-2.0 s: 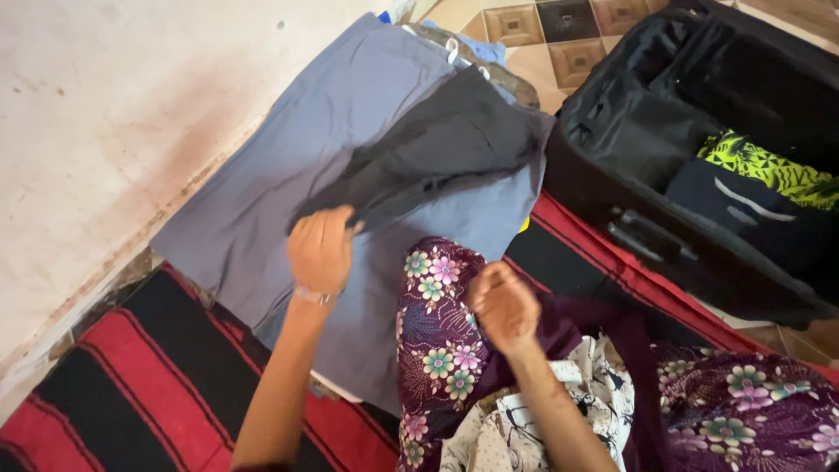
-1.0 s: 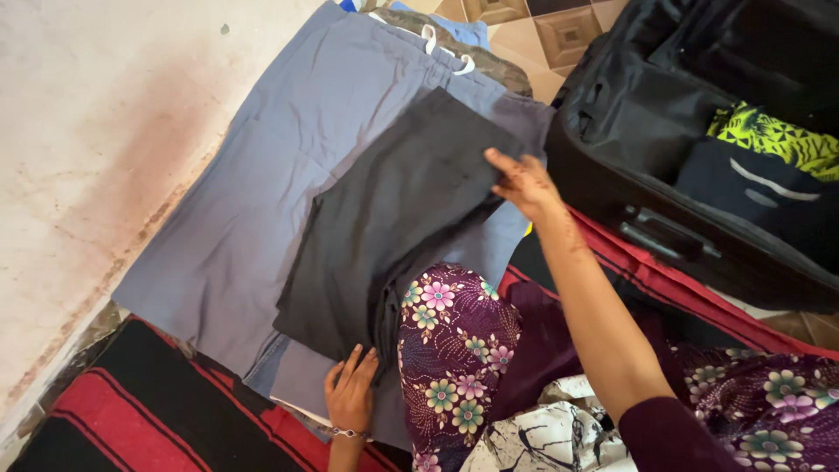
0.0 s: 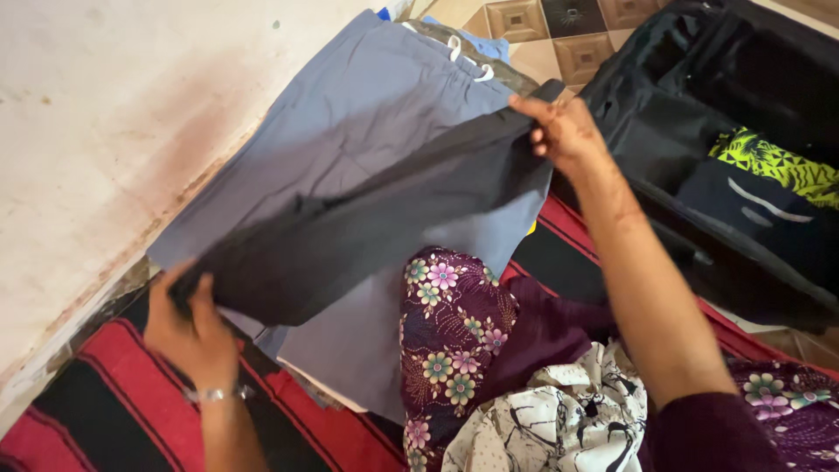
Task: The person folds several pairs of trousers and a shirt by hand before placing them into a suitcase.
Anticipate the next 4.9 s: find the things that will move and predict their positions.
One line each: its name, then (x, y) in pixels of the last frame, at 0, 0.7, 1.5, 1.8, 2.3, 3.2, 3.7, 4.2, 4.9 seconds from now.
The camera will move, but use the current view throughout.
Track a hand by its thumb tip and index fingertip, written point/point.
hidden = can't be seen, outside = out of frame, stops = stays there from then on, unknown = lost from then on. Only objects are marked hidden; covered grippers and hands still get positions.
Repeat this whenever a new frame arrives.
dark grey shorts: (374, 216) (387, 184) (386, 191) stops
left hand: (201, 275)/(190, 270) (302, 311)/(307, 285) (315, 319)/(315, 303) (312, 321)/(310, 302) (316, 317)/(308, 302) (321, 310)/(314, 292) (325, 313)/(313, 295) (337, 306)/(327, 289) (319, 311)/(319, 299)
right hand: (516, 104)/(533, 114) (501, 177)/(507, 187) (393, 271)/(392, 259) (377, 266)/(374, 259) (363, 287)/(357, 272) (368, 271)/(357, 263) (370, 273)/(354, 261) (366, 269)/(361, 263) (361, 279)/(358, 274)

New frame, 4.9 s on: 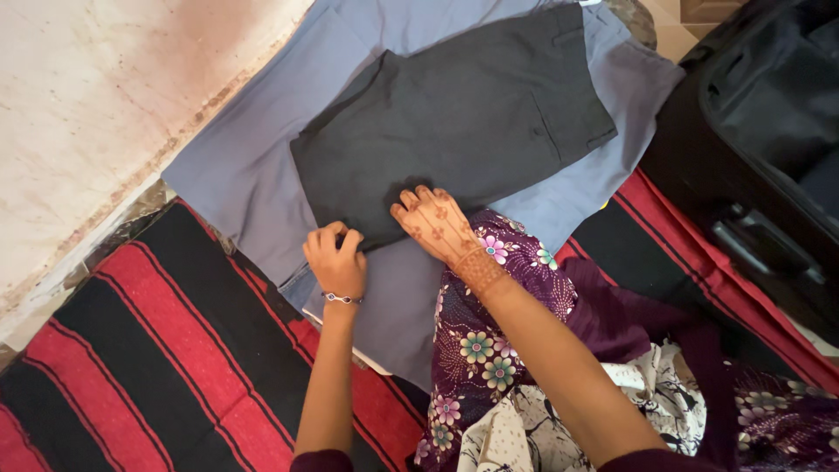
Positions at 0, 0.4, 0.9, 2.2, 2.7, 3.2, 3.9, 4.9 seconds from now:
left hand: (355, 246)/(358, 234) (355, 251)/(359, 235) (367, 251)/(358, 236) (370, 222)/(363, 209) (307, 127)/(295, 126) (353, 84)/(342, 88) (386, 135)/(375, 107) (338, 187)/(309, 170)

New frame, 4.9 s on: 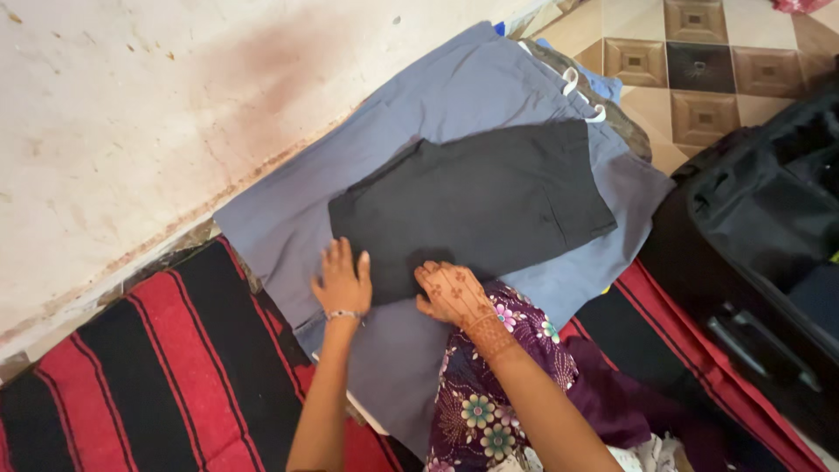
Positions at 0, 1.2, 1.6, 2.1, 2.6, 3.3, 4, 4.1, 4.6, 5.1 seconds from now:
dark grey shorts: (469, 206) (475, 206) (468, 201) (462, 205) (461, 205) (461, 210) (422, 221) (418, 219) stops
left hand: (366, 254)/(343, 237) (335, 217)/(337, 200) (401, 264)/(389, 237) (409, 261)/(409, 225) (466, 259)/(479, 246) (471, 267)/(482, 253) (473, 268)/(474, 258) (471, 269)/(471, 263) (464, 219)/(432, 203) (462, 225)/(443, 202)
right hand: (420, 298)/(422, 279) (423, 296)/(422, 276) (420, 301)/(421, 276) (439, 280)/(440, 273) (576, 248)/(591, 247) (572, 222)/(597, 208) (482, 258)/(466, 215) (469, 260)/(461, 211) (460, 259)/(467, 209) (456, 268)/(461, 214)

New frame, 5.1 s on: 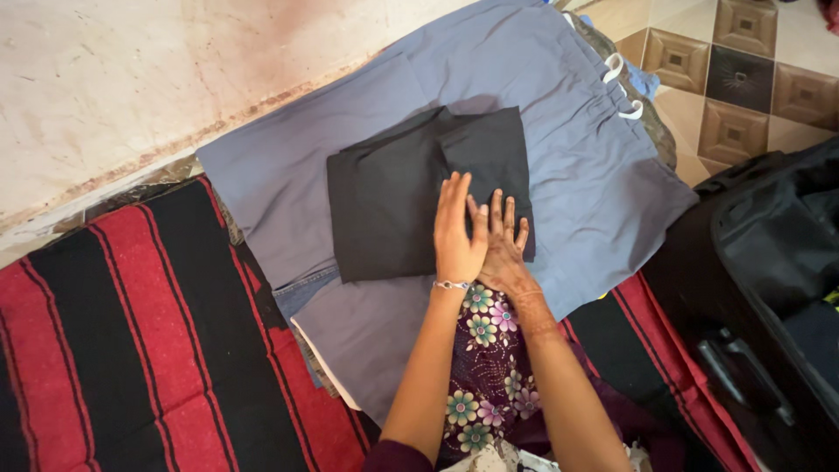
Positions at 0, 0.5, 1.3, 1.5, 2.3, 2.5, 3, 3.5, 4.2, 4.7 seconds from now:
dark grey shorts: (427, 194) (434, 187) (431, 188) (429, 188) (407, 189) (386, 195) (386, 195) (385, 196) (374, 207) (391, 221)
left hand: (480, 210)/(464, 182) (484, 211)/(463, 182) (476, 209)/(442, 192) (472, 210)/(443, 192) (443, 207)/(440, 188) (425, 210)/(436, 198) (409, 239)/(403, 231) (370, 255)/(351, 235) (356, 286)/(341, 281) (335, 278)/(356, 278)
right hand: (459, 253)/(476, 197) (512, 217)/(546, 200) (515, 224)/(540, 208) (515, 225)/(540, 210) (451, 232)/(469, 216) (397, 242)/(406, 216) (410, 238)/(419, 201) (403, 250)/(416, 211) (417, 254)/(430, 221) (446, 271)/(441, 236)

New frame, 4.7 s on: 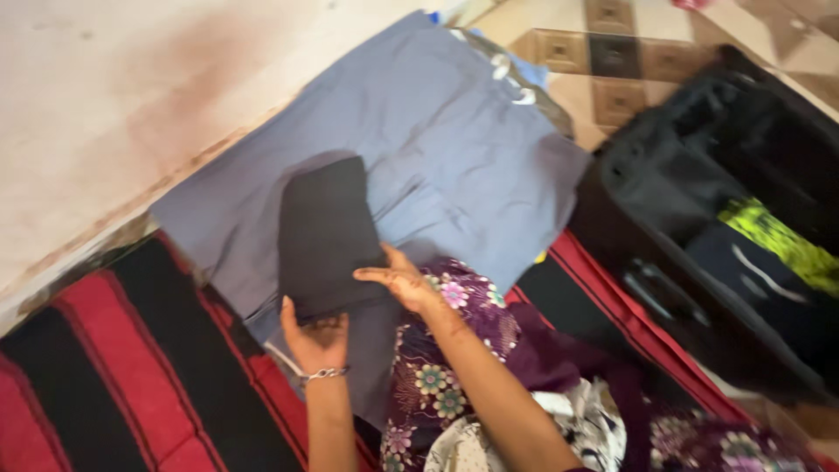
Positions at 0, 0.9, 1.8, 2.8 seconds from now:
dark grey shorts: (328, 239) (631, 306) (679, 180) (679, 177)
left hand: (284, 301)/(307, 299) (572, 353)/(595, 338) (640, 153)/(621, 138) (653, 186)/(646, 143)
right hand: (386, 271)/(382, 245) (666, 333)/(674, 318) (710, 210)/(707, 211) (668, 194)/(707, 182)

